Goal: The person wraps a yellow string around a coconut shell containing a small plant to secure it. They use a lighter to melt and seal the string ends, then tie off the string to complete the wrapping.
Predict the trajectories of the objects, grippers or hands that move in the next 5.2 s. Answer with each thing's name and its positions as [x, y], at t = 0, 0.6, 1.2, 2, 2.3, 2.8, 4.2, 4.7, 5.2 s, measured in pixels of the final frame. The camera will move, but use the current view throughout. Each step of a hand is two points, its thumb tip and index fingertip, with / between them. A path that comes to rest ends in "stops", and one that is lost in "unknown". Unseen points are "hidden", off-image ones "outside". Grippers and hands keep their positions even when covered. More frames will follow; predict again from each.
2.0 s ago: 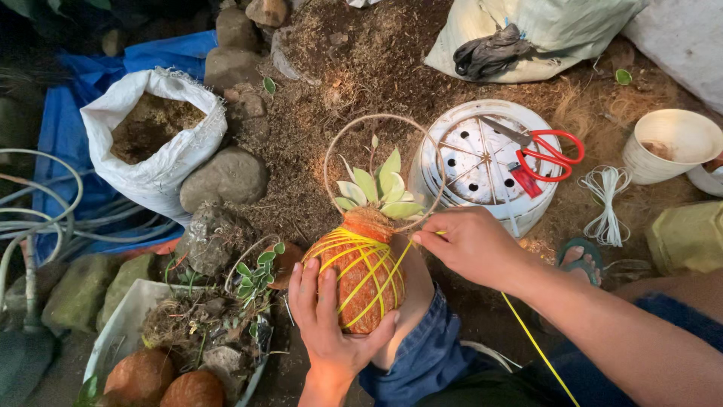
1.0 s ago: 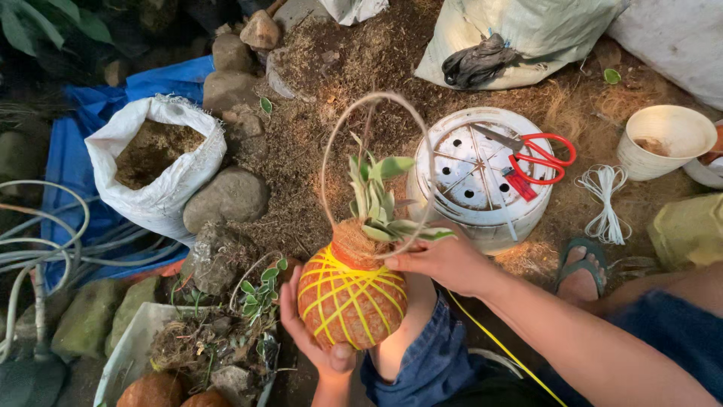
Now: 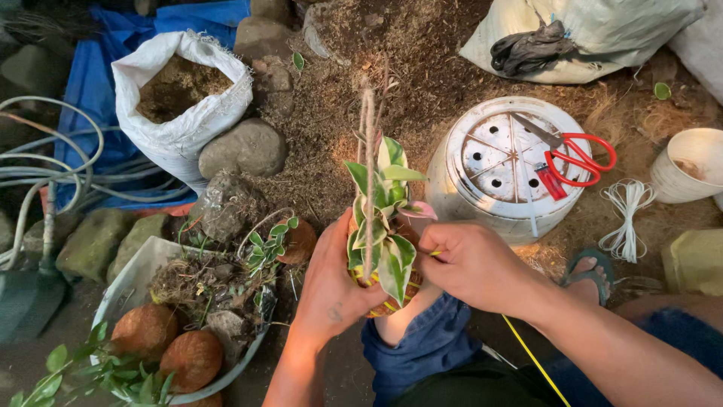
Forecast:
coconut shell planter with variegated plant: [382, 258] [386, 261] [388, 260] [395, 239] [385, 244] [392, 243] [417, 232] [427, 234] [426, 234]
long yellow string: [520, 337] [491, 309] [493, 310] [379, 288] [470, 321] [463, 319] [486, 309] [491, 314] [491, 315]
red lighter: [551, 183] [551, 183] [551, 183] [551, 183] [551, 183] [535, 176] [518, 269] [511, 257] [514, 259]
left hand: [397, 282]/[353, 204] [371, 273]/[344, 209] [372, 268]/[353, 246] [381, 267]/[389, 259] [371, 272]/[375, 272] [375, 269]/[381, 271] [405, 249]/[414, 250] stops
right hand: [418, 261]/[423, 265] [412, 240]/[417, 242] [415, 234]/[416, 235] [383, 331]/[390, 326] [476, 284]/[475, 285] [541, 188]/[550, 175] [530, 247]/[510, 260] [523, 239]/[507, 252] [525, 238]/[511, 252]

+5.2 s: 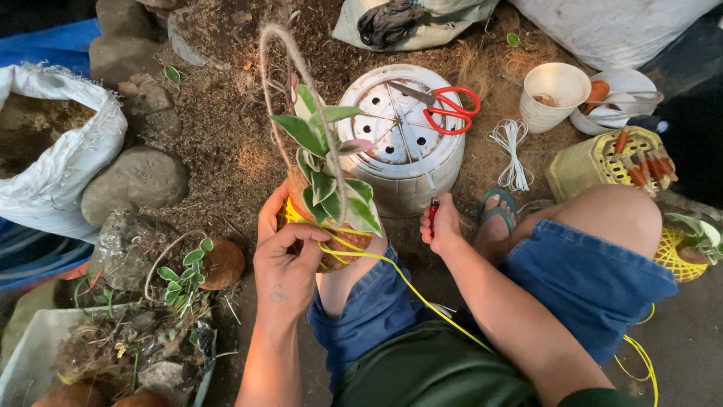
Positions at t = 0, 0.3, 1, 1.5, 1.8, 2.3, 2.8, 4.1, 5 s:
red lighter: [433, 217] [435, 215] [432, 213] [434, 212] [434, 212] [434, 212] [433, 211] [435, 208] [483, 167]
left hand: [317, 239]/[326, 238] [318, 240]/[327, 238] [317, 239]/[324, 241] [315, 240]/[322, 242] [313, 240]/[320, 242] [311, 241]/[319, 242] [309, 242]/[317, 242] [309, 245]/[314, 246] [307, 250]/[312, 249]
right hand: [439, 195]/[431, 212] [440, 197]/[430, 212] [437, 197]/[426, 210] [436, 196]/[425, 209] [437, 196]/[426, 209] [436, 196]/[425, 209] [436, 195]/[424, 208] [434, 195]/[426, 210] [475, 172]/[474, 169]

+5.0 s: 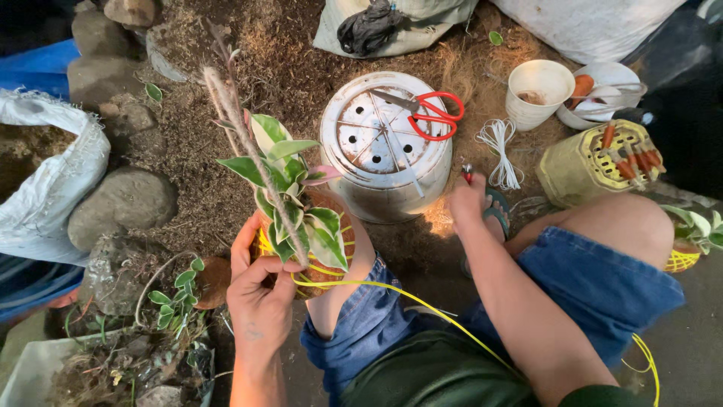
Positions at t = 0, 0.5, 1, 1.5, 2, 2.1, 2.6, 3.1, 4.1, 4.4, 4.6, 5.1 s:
long yellow string: [402, 293] [397, 293] [395, 295] [385, 294] [366, 287] [366, 286] [360, 285] [356, 285] [388, 303] [392, 301] [385, 297] [426, 295]
red lighter: [468, 175] [422, 145] [417, 159] stops
translucent glue stick: [411, 172] [411, 172] [409, 168] [404, 167] [431, 212] [431, 221] [426, 259] [420, 294] [425, 133] [410, 162] [394, 163] [408, 180]
right hand: [461, 176]/[461, 174] [434, 149]/[439, 140] [416, 181]/[430, 162] [405, 202]/[402, 196] [359, 252]/[356, 235] [357, 255]/[353, 237] [350, 255]/[354, 236] [348, 260]/[345, 245] [438, 181]/[438, 163] [422, 190]/[421, 178] [404, 189]/[409, 181] [360, 241]/[369, 247]

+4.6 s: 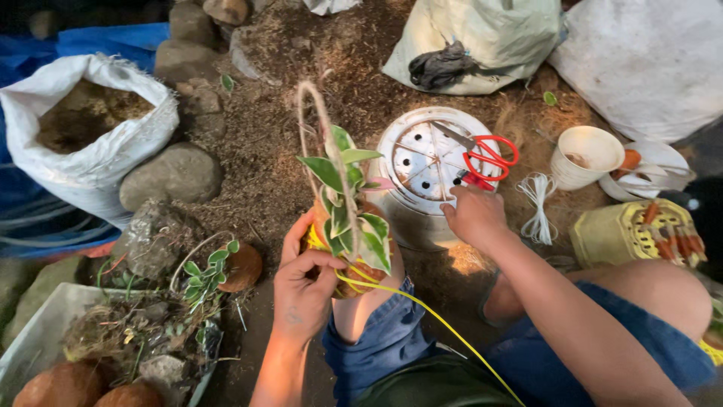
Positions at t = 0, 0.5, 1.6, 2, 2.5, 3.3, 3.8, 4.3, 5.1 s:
coconut shell planter with variegated plant: [345, 244] [352, 244] [358, 244] [354, 243] [339, 247] [336, 249] [328, 247] [324, 246] [342, 253]
long yellow string: [420, 304] [461, 309] [453, 304] [458, 302] [490, 341] [496, 351] [508, 363] [522, 369] [453, 301]
translucent glue stick: [441, 181] [470, 195] stops
left hand: [332, 266]/[341, 263] [338, 264]/[338, 254] [372, 270]/[315, 211] [370, 270]/[312, 209] [355, 270]/[305, 220] [349, 272]/[313, 224] [336, 259]/[309, 226] [330, 255]/[305, 224] [325, 247]/[306, 210]
right hand: [443, 208]/[448, 201] [401, 247]/[409, 254] [400, 238]/[421, 241] [388, 232]/[414, 238] [356, 232]/[381, 237] [353, 238]/[378, 244] [346, 244]/[364, 248] [341, 247]/[358, 251] [380, 238]/[392, 243]

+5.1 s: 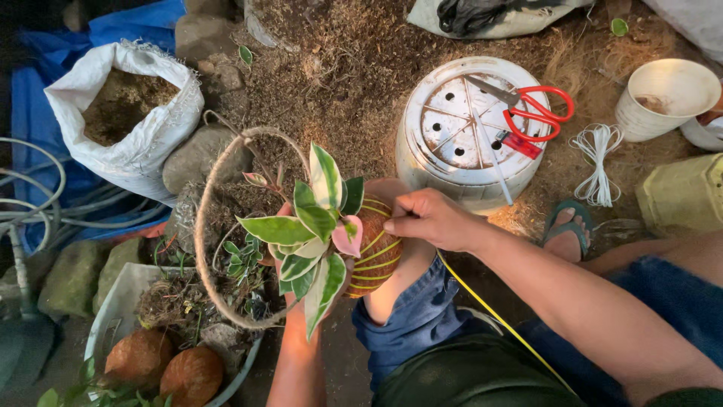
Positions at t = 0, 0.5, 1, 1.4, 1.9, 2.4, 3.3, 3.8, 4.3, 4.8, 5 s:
coconut shell planter with variegated plant: [350, 244] [346, 236] [334, 240] [320, 240] [317, 240] [317, 240] [351, 215] [349, 213] [347, 211] [354, 214] [358, 216]
long yellow string: [469, 291] [443, 285] [442, 297] [342, 250] [355, 261] [345, 262] [367, 255] [376, 249] [367, 241] [374, 241] [407, 244]
left hand: [332, 239]/[311, 202] [313, 227]/[290, 181] [330, 241]/[276, 198] [319, 247]/[295, 226] [302, 251]/[281, 234] [284, 250]/[265, 220] [357, 226]/[366, 204] [342, 218]/[352, 202] [351, 233]/[335, 195] [350, 244]/[346, 210] [371, 242]/[359, 212]
right hand: [389, 227]/[403, 231] [390, 224]/[401, 233] [382, 228]/[393, 240] [357, 246]/[369, 258] [374, 259]/[390, 269] [360, 259]/[372, 270] [373, 259]/[388, 270] [389, 251]/[399, 263] [376, 239]/[382, 205] [378, 252]/[390, 191] [391, 253]/[409, 207]

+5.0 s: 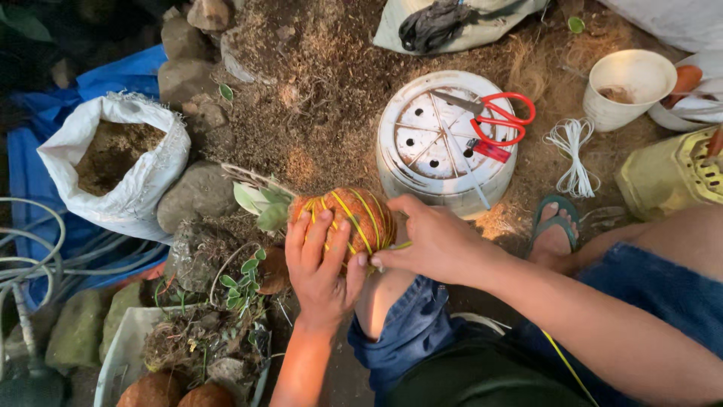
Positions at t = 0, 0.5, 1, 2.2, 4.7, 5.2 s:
coconut shell planter with variegated plant: [345, 224] [342, 229] [341, 230] [327, 248] hidden hidden
long yellow string: [395, 248] [397, 249] [392, 242] [447, 278] hidden hidden
left hand: [359, 248]/[344, 220] [351, 256]/[341, 229] [342, 256]/[329, 229] [291, 289]/[272, 238] unknown
right hand: [380, 257]/[395, 212] [416, 246]/[435, 247] [408, 236]/[425, 239] [379, 232]/[384, 228] unknown

